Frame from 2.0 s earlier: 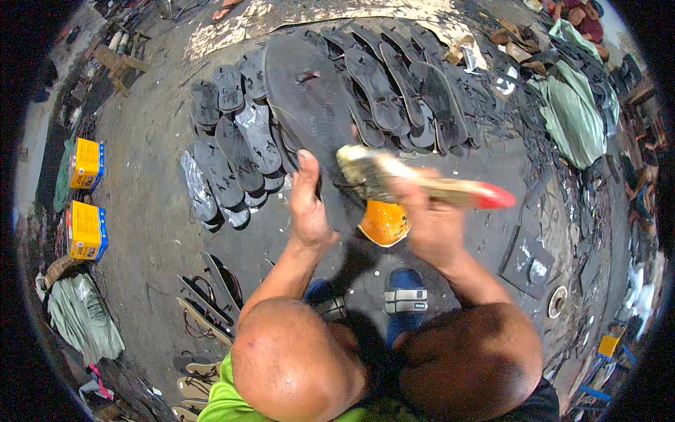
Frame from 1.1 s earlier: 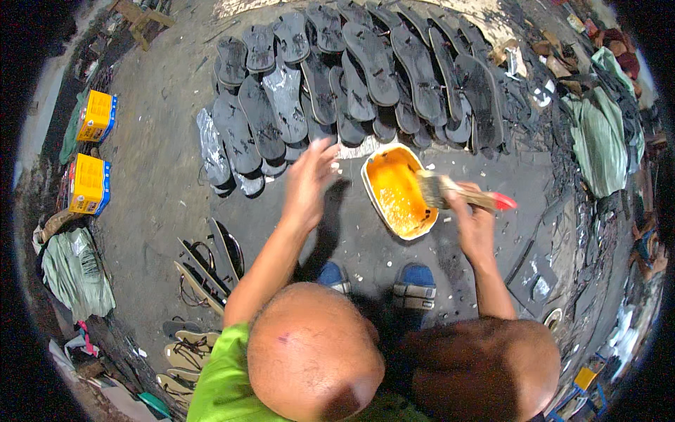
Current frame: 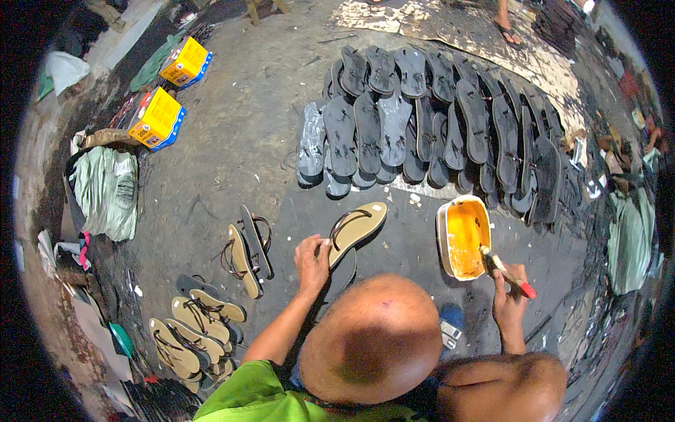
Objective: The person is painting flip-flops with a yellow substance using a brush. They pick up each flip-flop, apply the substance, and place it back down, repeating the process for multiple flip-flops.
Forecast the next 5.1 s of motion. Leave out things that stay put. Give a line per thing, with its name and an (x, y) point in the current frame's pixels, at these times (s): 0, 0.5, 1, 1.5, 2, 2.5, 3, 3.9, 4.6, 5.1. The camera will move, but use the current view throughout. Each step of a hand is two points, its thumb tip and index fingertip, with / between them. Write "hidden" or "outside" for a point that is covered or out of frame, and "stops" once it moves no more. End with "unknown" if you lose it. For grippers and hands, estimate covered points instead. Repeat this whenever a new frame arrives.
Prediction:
red-tipped paintbrush: (506, 272) (499, 285) (521, 216) (525, 231) (545, 238) (577, 231) (517, 243) (503, 254) (516, 272) (503, 283)
tan flip-flop with black sole: (355, 230) (354, 182) (483, 127) (476, 146) (472, 152) (489, 209) (461, 193) (454, 115) stops
tan flip-flop with black sole: (256, 241) (256, 241) (256, 241) (256, 241) (256, 241) (256, 241) (256, 241) (256, 241) (349, 230) (363, 238)
left hand: (334, 247)/(321, 236) (351, 215)/(352, 211) (464, 139)/(481, 149) (465, 161)/(493, 172) (475, 177)/(492, 173) (494, 225)/(500, 226) (459, 191)/(484, 200) (400, 192)/(400, 190) (328, 242)/(321, 224) (369, 258)/(356, 226)
right hand: (498, 273)/(501, 270) (494, 288)/(498, 287) (511, 205)/(501, 201) (506, 223)/(511, 211) (528, 225)/(532, 219) (556, 212)/(559, 204) (500, 238)/(507, 229) (492, 254)/(495, 247) (504, 269)/(506, 265) (492, 281)/(496, 278)

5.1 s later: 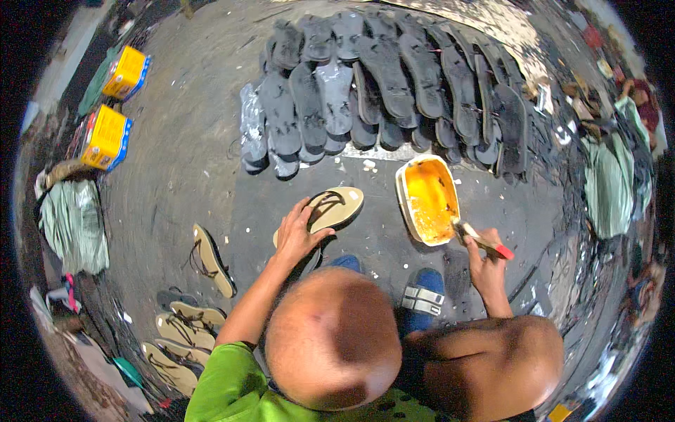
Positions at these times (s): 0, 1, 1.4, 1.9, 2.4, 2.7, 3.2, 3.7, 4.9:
red-tipped paintbrush: (481, 241) (512, 202) (484, 206) (521, 176) (543, 169) (456, 237) (512, 223) (450, 203) (491, 226)
tan flip-flop with black sole: (322, 215) (406, 116) (398, 116) (410, 161) (415, 170) (391, 142) (351, 95) (368, 78) (368, 78)
tan flip-flop with black sole: (213, 260) (213, 260) (213, 260) (213, 260) (213, 260) (213, 260) (213, 260) (213, 260) (363, 139)
left hand: (333, 234)/(315, 203) (408, 138)/(434, 134) (400, 142)/(426, 140) (425, 173)/(439, 170) (416, 162)/(445, 172) (379, 132)/(425, 145) (335, 92)/(365, 96) (258, 209)/(231, 207) (340, 152)/(359, 155)
right hand: (469, 240)/(473, 236) (484, 185)/(488, 176) (455, 203)/(455, 193) (496, 158)/(499, 153) (509, 169)/(514, 160) (431, 243)/(435, 231) (497, 219)/(499, 211) (448, 200)/(458, 185) (479, 224)/(472, 218)

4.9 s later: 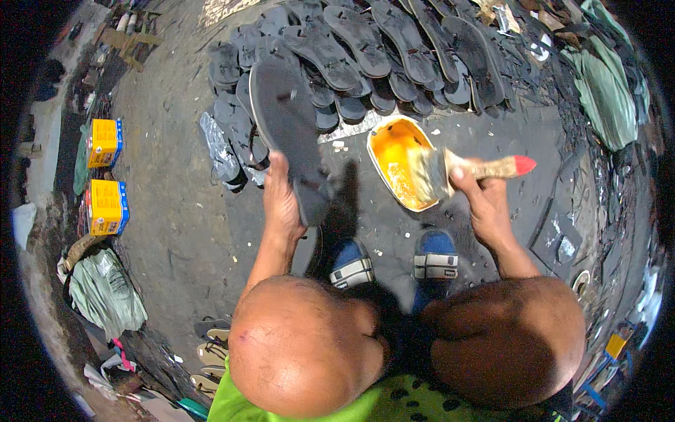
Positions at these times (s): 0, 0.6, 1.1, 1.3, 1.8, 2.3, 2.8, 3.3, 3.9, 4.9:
red-tipped paintbrush: (469, 171) (472, 141) (446, 142) (485, 129) (465, 134) (412, 201) (487, 162) (430, 160) (467, 191) (440, 128)
tan flip-flop with black sole: (289, 132) (330, 90) (317, 99) (364, 117) (385, 143) (338, 115) (267, 80) stops
tan flip-flop with black sole: (305, 251) (305, 251) (305, 251) (305, 251) (305, 251) (305, 251) (305, 251) (308, 256) (289, 223) (282, 91)
left hand: (277, 153)/(304, 145) (324, 113)/(370, 105) (326, 137)/(355, 104) (374, 147)/(395, 137) (371, 142)/(403, 146) (277, 123)/(332, 112) (226, 92)/(257, 85) (307, 273)/(271, 260) (294, 255)/(289, 259) (255, 106)/(294, 89)
right hand: (452, 173)/(445, 169) (429, 137)/(431, 121) (423, 146)/(423, 134) (443, 112)/(450, 93) (445, 120)/(450, 106) (392, 217)/(390, 205) (474, 164)/(471, 157) (424, 156)/(431, 133) (462, 196)/(466, 188) (423, 134)/(417, 129)

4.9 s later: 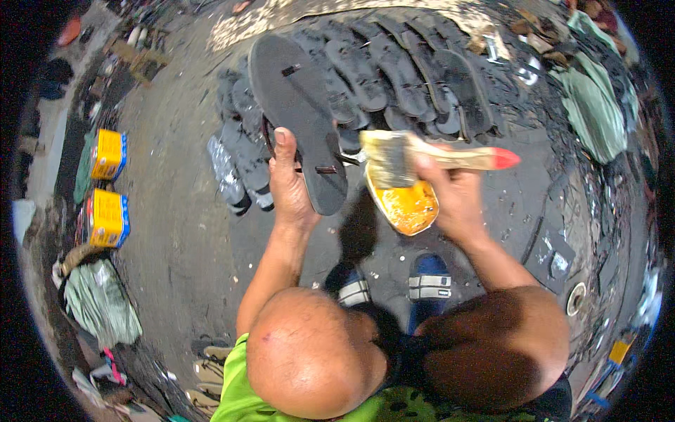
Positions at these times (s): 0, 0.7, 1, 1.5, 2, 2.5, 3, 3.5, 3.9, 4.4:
red-tipped paintbrush: (435, 158) (429, 177) (446, 171) (462, 143) (482, 112) (468, 189) (479, 182) (438, 167) (485, 189) (459, 211)
tan flip-flop with black sole: (298, 121) (326, 112) (334, 112) (366, 143) (392, 168) (263, 161) (256, 129) (248, 137) stops
tan flip-flop with black sole: (229, 354) (229, 354) (229, 354) (229, 354) (229, 354) (229, 354) (229, 354) (229, 354) (211, 332) (297, 260)
left hand: (276, 133)/(309, 121) (313, 130)/(356, 113) (331, 147)/(346, 134) (369, 157)/(392, 155) (362, 162)/(394, 155) (235, 169)/(270, 156) (230, 141)/(245, 147) (236, 324)/(222, 335) (239, 328)/(226, 333) (318, 275)/(291, 259)
right hand: (420, 164)/(415, 160) (401, 193)/(402, 175) (415, 174)/(415, 163) (431, 130)/(432, 128) (438, 136)/(442, 123) (442, 201)/(442, 190) (465, 185)/(465, 175) (425, 172)/(431, 144) (469, 190)/(469, 181) (451, 214)/(456, 210)

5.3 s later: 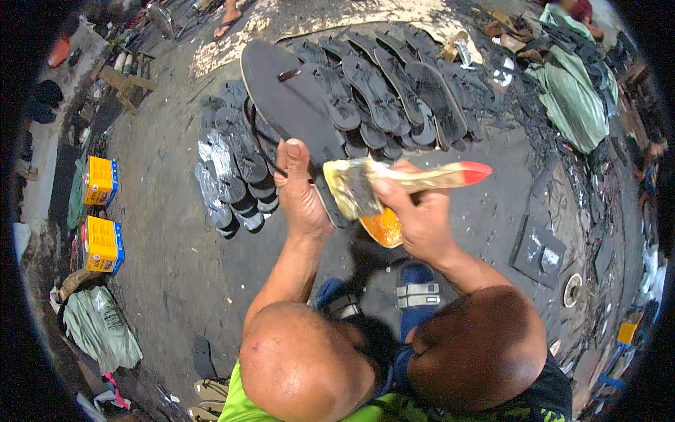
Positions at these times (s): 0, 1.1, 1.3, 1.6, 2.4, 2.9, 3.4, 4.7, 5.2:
red-tipped paintbrush: (403, 181) (432, 130) (449, 126) (454, 133) (440, 135) (457, 127) (423, 137) (392, 195) (430, 228)
tan flip-flop with black sole: (295, 127) (350, 165) (360, 160) (367, 171) (245, 173) (212, 187) (211, 197) stops
tan flip-flop with black sole: (224, 392) (224, 392) (224, 392) (224, 392) (224, 392) (224, 392) (224, 392) (288, 266) (293, 241)
left hand: (284, 145)/(306, 139) (339, 183)/(347, 159) (342, 172)/(355, 165) (359, 184)/(364, 156) (224, 172)/(253, 156) (204, 179)/(207, 185) (186, 305)/(190, 319) (305, 289)/(280, 280) (307, 268)/(286, 249)
right hand: (379, 177)/(373, 175) (395, 130)/(394, 131) (409, 127)/(406, 124) (409, 134)/(407, 131) (425, 144)/(422, 133) (449, 127)/(449, 125) (417, 141)/(420, 137) (387, 200)/(395, 187) (425, 233)/(432, 228)

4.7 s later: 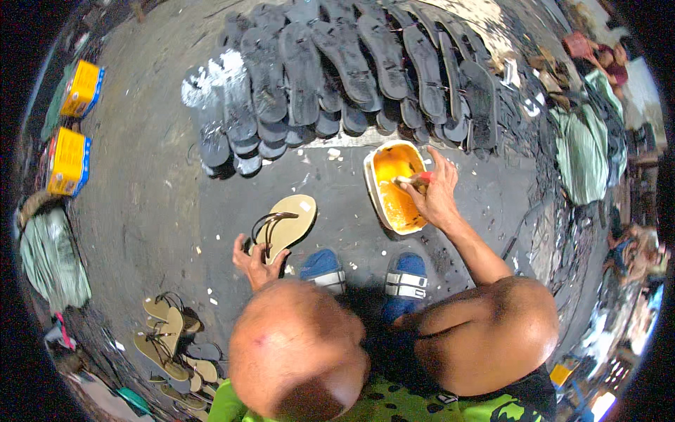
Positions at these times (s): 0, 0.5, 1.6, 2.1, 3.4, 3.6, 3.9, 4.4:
red-tipped paintbrush: (415, 181) (443, 227) (444, 191) (521, 185) (545, 169) (531, 187) (527, 190) (511, 170)
tan flip-flop with black sole: (283, 227) (290, 202) (391, 88) (405, 112) (490, 33) (486, 30) (480, 44) hidden
left hand: (288, 254)/(263, 238) (295, 230)/(277, 205) (346, 102)/(384, 103) (377, 138)/(392, 125) outside/(456, 18) (464, 4)/(455, 10) (464, 24)/(452, 29) (264, 93)/(255, 93)
right hand: (409, 185)/(419, 174) (437, 230)/(444, 227) (417, 200)/(417, 183) (484, 159)/(487, 146) (544, 164)/(536, 156) (533, 181)/(523, 178) (532, 187)/(523, 184) (516, 169)/(507, 161)

